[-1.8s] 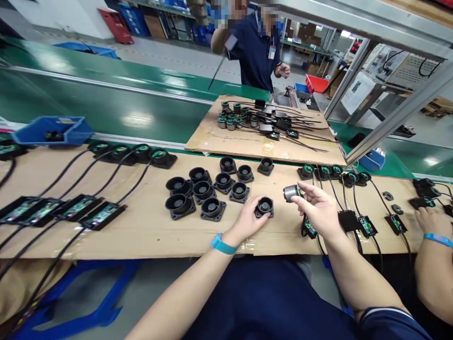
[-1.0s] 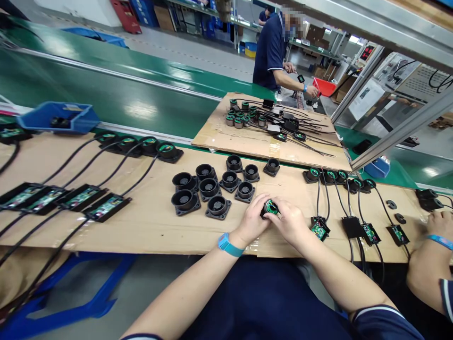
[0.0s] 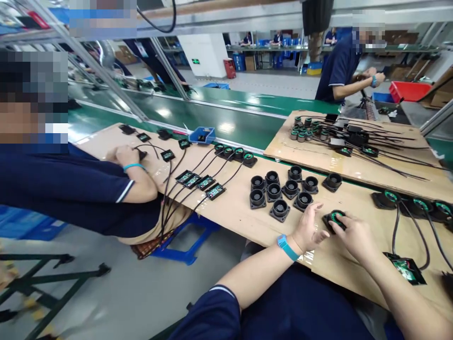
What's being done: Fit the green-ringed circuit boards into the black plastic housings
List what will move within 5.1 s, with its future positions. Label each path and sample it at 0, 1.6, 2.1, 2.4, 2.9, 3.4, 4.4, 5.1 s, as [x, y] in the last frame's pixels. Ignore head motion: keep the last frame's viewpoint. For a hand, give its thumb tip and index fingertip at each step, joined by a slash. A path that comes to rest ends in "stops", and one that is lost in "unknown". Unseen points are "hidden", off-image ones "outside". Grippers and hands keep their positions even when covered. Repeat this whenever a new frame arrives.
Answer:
black plastic housing: [333, 222] [260, 186] [255, 159] [264, 165] [257, 163] stops
green-ringed circuit board with cable: [336, 219] [256, 182] [255, 156] [263, 162] [260, 159] [256, 157] stops
black plastic housing: [258, 184] [258, 184] [258, 184] [258, 184] [258, 184] [258, 184] [252, 172] [318, 227]
green-ringed circuit board with cable: hidden hidden hidden hidden hidden [297, 131] [442, 172] [347, 237]
left hand: [331, 238]/[324, 202] [274, 196]/[264, 175] [259, 161]/[259, 153] [263, 167]/[268, 160] [256, 162]/[260, 155] [257, 159]/[260, 148] [257, 167]/[253, 165] [329, 239]/[323, 215]
right hand: [337, 219]/[340, 215] [342, 282]/[344, 254] [374, 269]/[378, 252] unknown

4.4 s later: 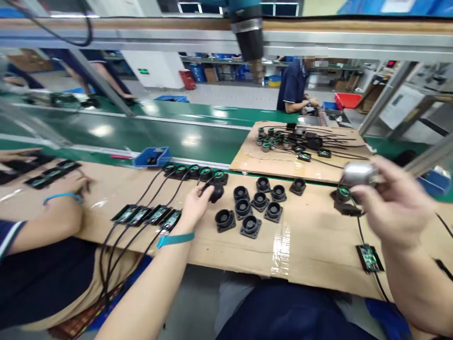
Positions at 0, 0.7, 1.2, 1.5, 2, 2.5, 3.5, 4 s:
black plastic housing: [215, 193] [290, 235] [289, 235] [289, 237] [290, 237] [304, 227] [301, 228] [328, 205]
green-ringed circuit board with cable: [359, 174] [315, 237] [301, 236] [293, 236] [292, 234] [307, 225] [305, 226] [327, 202]
left hand: [218, 187]/[215, 185] [300, 245]/[292, 222] [297, 243]/[293, 226] [291, 242]/[294, 227] [301, 255]/[286, 216] [287, 254]/[279, 219] [300, 232]/[302, 214] [327, 208]/[331, 195]
right hand: [349, 187]/[361, 164] [314, 243]/[313, 229] [300, 244]/[301, 227] [291, 244]/[291, 231] [291, 243]/[287, 231] [302, 233]/[301, 222] [326, 310]/[322, 280] [412, 276]/[419, 272]

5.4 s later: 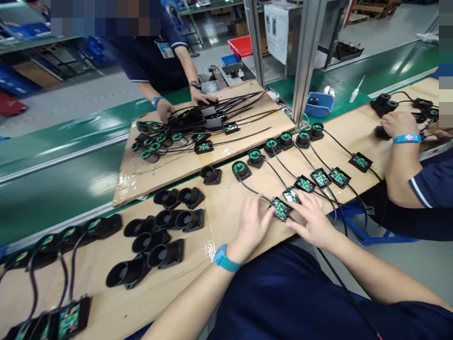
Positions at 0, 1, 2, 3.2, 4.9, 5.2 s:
black plastic housing: [241, 171] [256, 155] hidden [254, 160] stops
green-ringed circuit board with cable: [240, 167] [255, 153] hidden [253, 156] stops
black plastic housing: [211, 175] [211, 175] [230, 207] [221, 214] hidden [233, 208]
green-ringed circuit board with cable: hidden hidden [164, 147] [253, 191] hidden [240, 198]
left hand: [269, 209]/[263, 193] [263, 173]/[258, 152] [235, 216]/[222, 199] [228, 218]/[214, 203] [219, 237]/[197, 206] [189, 254]/[188, 213]
right hand: [288, 222]/[287, 203] [321, 198]/[317, 189] [143, 157]/[145, 147] [239, 210]/[239, 194] unknown

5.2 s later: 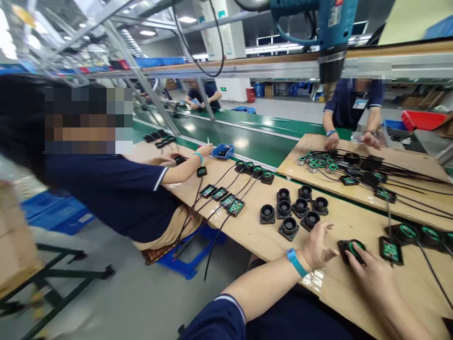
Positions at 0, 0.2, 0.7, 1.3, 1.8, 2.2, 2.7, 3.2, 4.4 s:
black plastic housing: [351, 252] [365, 242] [293, 160] [276, 179] [278, 182] stops
green-ringed circuit board with cable: [356, 249] [373, 241] [297, 155] [276, 177] stops
black plastic housing: [268, 214] [268, 214] [268, 214] [268, 214] [268, 214] [265, 213] [333, 258] [336, 251] [335, 256]
green-ringed circuit board with cable: hidden hidden hidden hidden [309, 160] [314, 169] [451, 255] [366, 284] [342, 256]
left hand: [339, 261]/[333, 225] [360, 284]/[342, 232] [295, 240]/[296, 231] [246, 213]/[245, 204] [245, 206]/[241, 197] [271, 217]/[267, 206] [333, 267]/[337, 248] [343, 265]/[336, 241] [330, 257]/[340, 245]
right hand: [355, 254]/[354, 249] [366, 246]/[367, 236] [290, 156]/[301, 145] [273, 176]/[276, 177] [302, 166]/[306, 163] [312, 172]/[317, 167] [431, 261]/[446, 239] [361, 295]/[360, 271] [332, 258]/[345, 252]

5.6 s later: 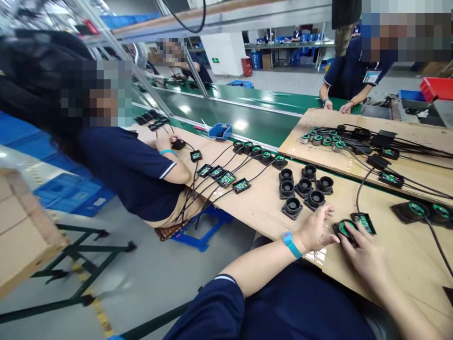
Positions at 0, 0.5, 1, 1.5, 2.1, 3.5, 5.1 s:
black plastic housing: [345, 231] [329, 235] [329, 238] [311, 249] [317, 247] [274, 234] [221, 142]
green-ringed circuit board with cable: [348, 228] [330, 234] [326, 238] [305, 246] [306, 245] [268, 237] [219, 144]
left hand: [340, 250]/[332, 206] [319, 231]/[321, 206] [313, 228]/[316, 205] [322, 254]/[313, 238] [322, 251]/[320, 239] [276, 218]/[284, 223] [227, 146]/[223, 143]
right hand: [350, 236]/[353, 226] [332, 241]/[330, 230] [327, 246]/[327, 232] [317, 272]/[320, 240] [367, 259]/[373, 240] [333, 282]/[315, 275] unknown

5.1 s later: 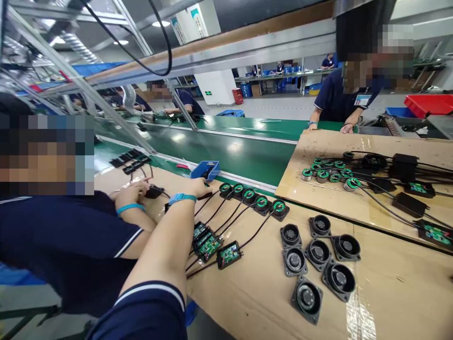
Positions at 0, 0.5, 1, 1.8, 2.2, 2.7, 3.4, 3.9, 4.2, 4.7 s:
black plastic housing: [306, 298] [306, 298] [306, 298] [306, 298] [313, 295] [320, 323] outside outside [380, 335] outside
green-ringed circuit board with cable: [352, 184] [352, 184] [352, 184] [348, 180] [375, 209] outside outside outside outside outside
left hand: [214, 190]/[209, 186] [185, 211]/[177, 212] [178, 240]/[168, 242] [284, 317]/[281, 288] [321, 323]/[310, 290] outside/[322, 312] outside outside/[354, 333] outside/[340, 324] outside/[352, 334]

